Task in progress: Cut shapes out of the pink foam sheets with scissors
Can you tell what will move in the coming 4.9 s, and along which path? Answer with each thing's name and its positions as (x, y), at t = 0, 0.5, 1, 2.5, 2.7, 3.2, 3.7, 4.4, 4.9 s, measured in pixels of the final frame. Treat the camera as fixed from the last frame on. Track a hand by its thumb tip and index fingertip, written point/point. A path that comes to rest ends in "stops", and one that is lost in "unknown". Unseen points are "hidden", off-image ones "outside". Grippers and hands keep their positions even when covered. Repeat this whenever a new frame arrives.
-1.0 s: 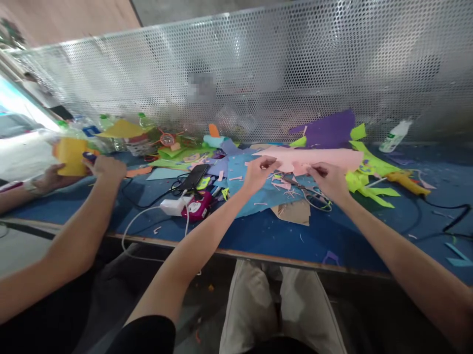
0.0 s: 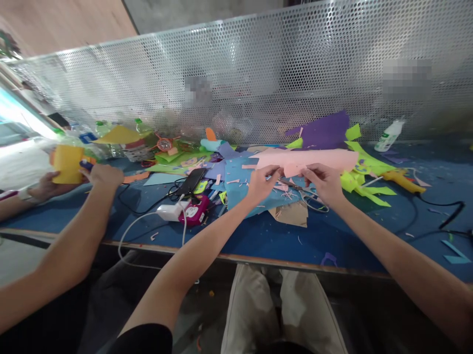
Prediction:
small pink foam heart cutout: (293, 170) (295, 169) (294, 173) (292, 176) (291, 178) (285, 173) (286, 183) (276, 172) (275, 170)
left hand: (282, 170)/(284, 171) (288, 175)/(291, 174) (289, 175)/(289, 166) (289, 178)/(292, 178) (291, 180)/(291, 181) (289, 172)/(284, 177) (294, 183)/(294, 182) (279, 164)/(281, 170) (276, 164)/(278, 168)
right hand: (304, 170)/(301, 174) (306, 170)/(306, 169) (305, 173)/(305, 173) (301, 176)/(296, 173) (298, 177)/(296, 176) (295, 180)/(293, 181) (299, 177)/(296, 179) (307, 199)/(312, 189) (311, 198)/(315, 193)

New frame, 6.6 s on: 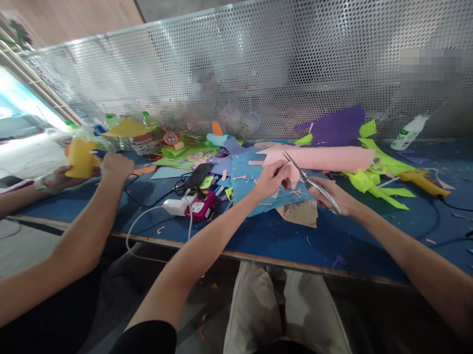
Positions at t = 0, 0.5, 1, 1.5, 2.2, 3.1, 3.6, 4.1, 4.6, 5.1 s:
small pink foam heart cutout: (292, 175) (292, 175) (286, 166) (290, 171) (292, 174) (291, 176) (291, 175) (291, 175) (290, 175) (292, 179)
silver metal scissors: (308, 181) (306, 180) (312, 181) (312, 181) (313, 183) (311, 183) (310, 183) (309, 183) (316, 169) (334, 157)
left hand: (292, 165)/(292, 176) (294, 167)/(292, 179) (292, 165)/(286, 167) (297, 170)/(293, 175) (296, 170)/(292, 177) (295, 172)/(295, 177) (292, 166)/(292, 177) (293, 166)/(292, 179) (293, 169)/(290, 174) (296, 182)/(302, 180)

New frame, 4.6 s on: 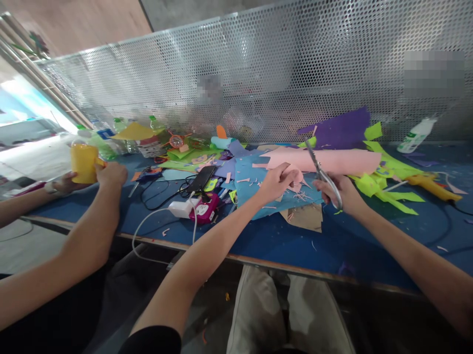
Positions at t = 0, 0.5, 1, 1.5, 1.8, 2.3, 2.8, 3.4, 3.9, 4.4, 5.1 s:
small pink foam heart cutout: (294, 178) (297, 182) (301, 184) (302, 185) (306, 179) (305, 184) (306, 183) (313, 177) (309, 178) (309, 177) (305, 180)
silver metal scissors: (321, 172) (340, 161) (334, 170) (327, 168) (333, 163) (330, 163) (335, 162) (347, 157) (341, 159) (344, 158) (337, 161)
left hand: (298, 172)/(295, 177) (301, 185)/(307, 183) (307, 188)/(309, 190) (309, 193)/(301, 190) (304, 186)/(303, 182) (303, 185)/(300, 190) (301, 182)/(302, 183) (301, 185)/(302, 184) (302, 184)/(298, 186) (306, 190)/(300, 190) (302, 183)/(300, 192)
right hand: (313, 183)/(321, 187) (312, 185)/(325, 177) (312, 185)/(328, 179) (311, 186)/(324, 179) (314, 181)/(327, 176) (315, 181)/(327, 178) (317, 179)/(329, 176) (327, 172)/(339, 171) (322, 176)/(334, 174) (324, 175)/(336, 173) (317, 178)/(329, 174)

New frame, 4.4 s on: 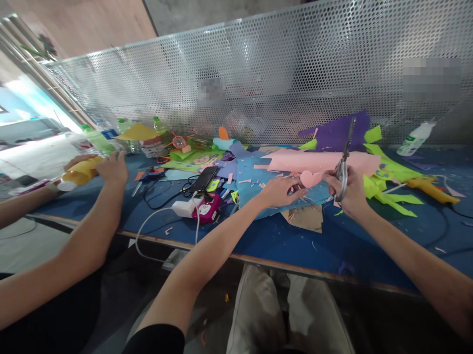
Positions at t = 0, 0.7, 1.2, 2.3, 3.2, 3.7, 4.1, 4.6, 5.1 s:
small pink foam heart cutout: (310, 179) (306, 182) (303, 181) hidden (301, 180) (299, 180) (300, 183) (300, 184) (301, 187)
silver metal scissors: (344, 160) (337, 163) (330, 167) hidden (319, 177) (319, 184) (320, 189) (325, 192) (320, 193)
left hand: (307, 191)/(301, 191) (303, 184)/(301, 193) (304, 185)/(300, 187) (305, 185)/(298, 194) (302, 175)/(298, 186) (304, 177)/(300, 188) (305, 179)/(293, 191) (305, 179)/(300, 191) (307, 183)/(293, 196)
right hand: (324, 176)/(336, 175) (318, 180)/(330, 176) (314, 184)/(324, 179) unknown

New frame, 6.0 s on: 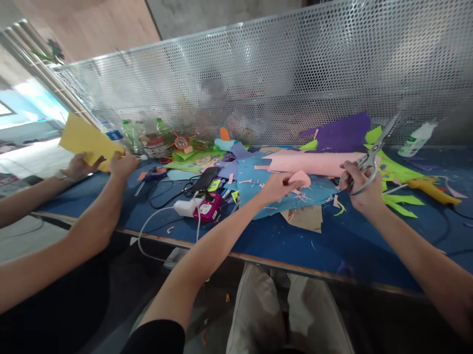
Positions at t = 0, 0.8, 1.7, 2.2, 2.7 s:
small pink foam heart cutout: (300, 180) (302, 184) (320, 182) (341, 167) (362, 170)
silver metal scissors: (372, 154) (381, 165) hidden hidden hidden
large curled pink foam sheet: (322, 163) (322, 163) (322, 163) (325, 153) (328, 160)
left hand: (305, 182)/(299, 189) (304, 189)/(290, 193) (302, 184)/(298, 187) (273, 152)/(268, 162) (295, 168)/(292, 172)
right hand: (345, 163)/(341, 170) (364, 163)/(360, 167) (321, 179)/(320, 184) (342, 165)/(342, 169) (361, 161)/(363, 170)

